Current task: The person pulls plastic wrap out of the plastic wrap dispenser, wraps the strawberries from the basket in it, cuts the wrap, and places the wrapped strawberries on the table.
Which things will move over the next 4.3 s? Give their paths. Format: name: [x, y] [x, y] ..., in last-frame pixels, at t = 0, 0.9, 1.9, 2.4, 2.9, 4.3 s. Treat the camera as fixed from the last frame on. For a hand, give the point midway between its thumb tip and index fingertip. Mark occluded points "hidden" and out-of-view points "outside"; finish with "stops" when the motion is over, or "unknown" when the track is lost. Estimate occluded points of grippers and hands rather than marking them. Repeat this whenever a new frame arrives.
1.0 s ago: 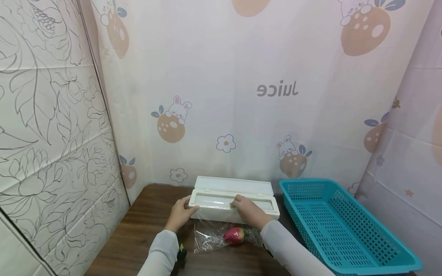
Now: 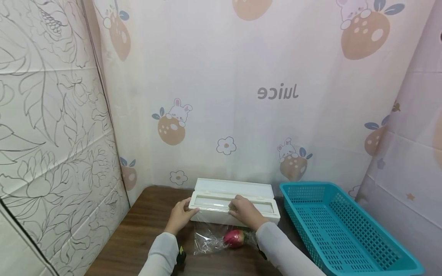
right hand: [236, 213] [233, 210] [228, 208] [222, 207] [220, 207] [212, 206]

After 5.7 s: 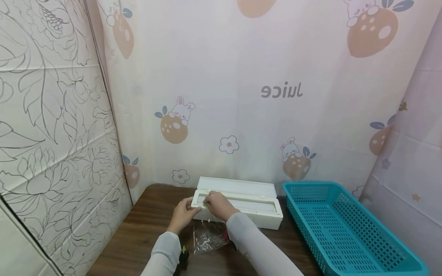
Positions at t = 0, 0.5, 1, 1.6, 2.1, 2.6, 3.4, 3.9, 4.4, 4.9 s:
clear plastic wrap sheet: [211, 238] [211, 238] [211, 238] [211, 238] [211, 238] [211, 238] [221, 240] [221, 241] [227, 239] [232, 238]
left hand: [203, 204] [203, 204] [203, 204] [203, 203] [202, 204] [200, 205] [206, 213] [216, 218] [229, 233] [239, 235]
right hand: [211, 205] [208, 205] [204, 206] [201, 203] [203, 205] [217, 205] [248, 217] [252, 224] [249, 233] [247, 234]

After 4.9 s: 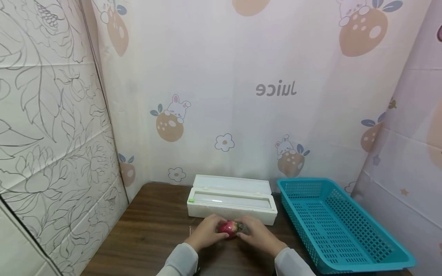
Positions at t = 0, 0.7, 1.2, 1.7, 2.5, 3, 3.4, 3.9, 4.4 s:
red strawberry: [229, 228] [230, 230] [232, 241] [234, 246] [235, 242] [233, 242] [232, 243] [231, 241] [234, 238]
clear plastic wrap sheet: [227, 229] [228, 231] [230, 234] [231, 232] [233, 234] stops
left hand: [235, 231] [234, 233] [236, 243] [237, 246] [236, 243] [237, 247] [237, 247] [236, 244] [238, 239]
right hand: [243, 230] [241, 233] [242, 242] [242, 248] [243, 245] [243, 243] [242, 241] stops

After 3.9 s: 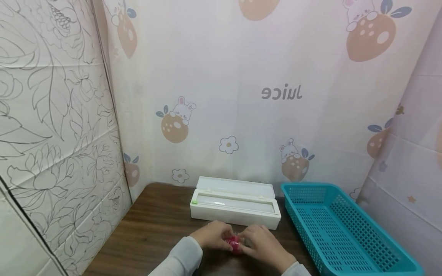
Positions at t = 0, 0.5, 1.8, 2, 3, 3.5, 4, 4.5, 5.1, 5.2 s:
red strawberry: [234, 244] [236, 241] [237, 238] [237, 238] [239, 244] [239, 242] [240, 238] [240, 228] [238, 218] [238, 217]
clear plastic wrap sheet: [234, 242] [236, 240] [237, 237] [237, 237] [239, 242] [239, 241] [240, 237] [240, 228] [238, 218] [238, 217]
left hand: [239, 248] [241, 242] [242, 241] [242, 242] [244, 247] [244, 244] [245, 242] [250, 231] [247, 222] [246, 220]
right hand: [245, 245] [245, 242] [244, 234] [244, 235] [247, 238] [246, 245] [247, 241] [248, 228] [250, 220] [250, 219]

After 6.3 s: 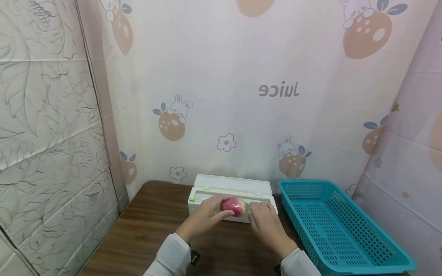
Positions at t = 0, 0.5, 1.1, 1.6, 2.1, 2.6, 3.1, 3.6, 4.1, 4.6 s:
right hand: [255, 212] [244, 211] [236, 219] [240, 228] [255, 205] [250, 205] [245, 204] [243, 207] [244, 207] [247, 210]

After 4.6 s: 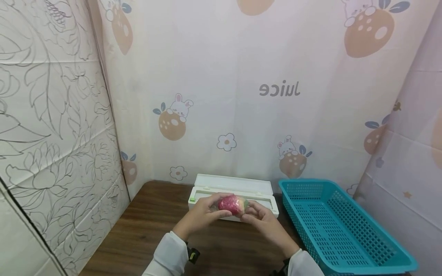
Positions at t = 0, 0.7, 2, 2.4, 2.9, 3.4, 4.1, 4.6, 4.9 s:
left hand: [239, 206] [241, 210] [234, 199] [228, 199] [233, 200] [238, 203] [234, 204] [238, 204] [240, 205]
right hand: [247, 209] [243, 209] [246, 204] stops

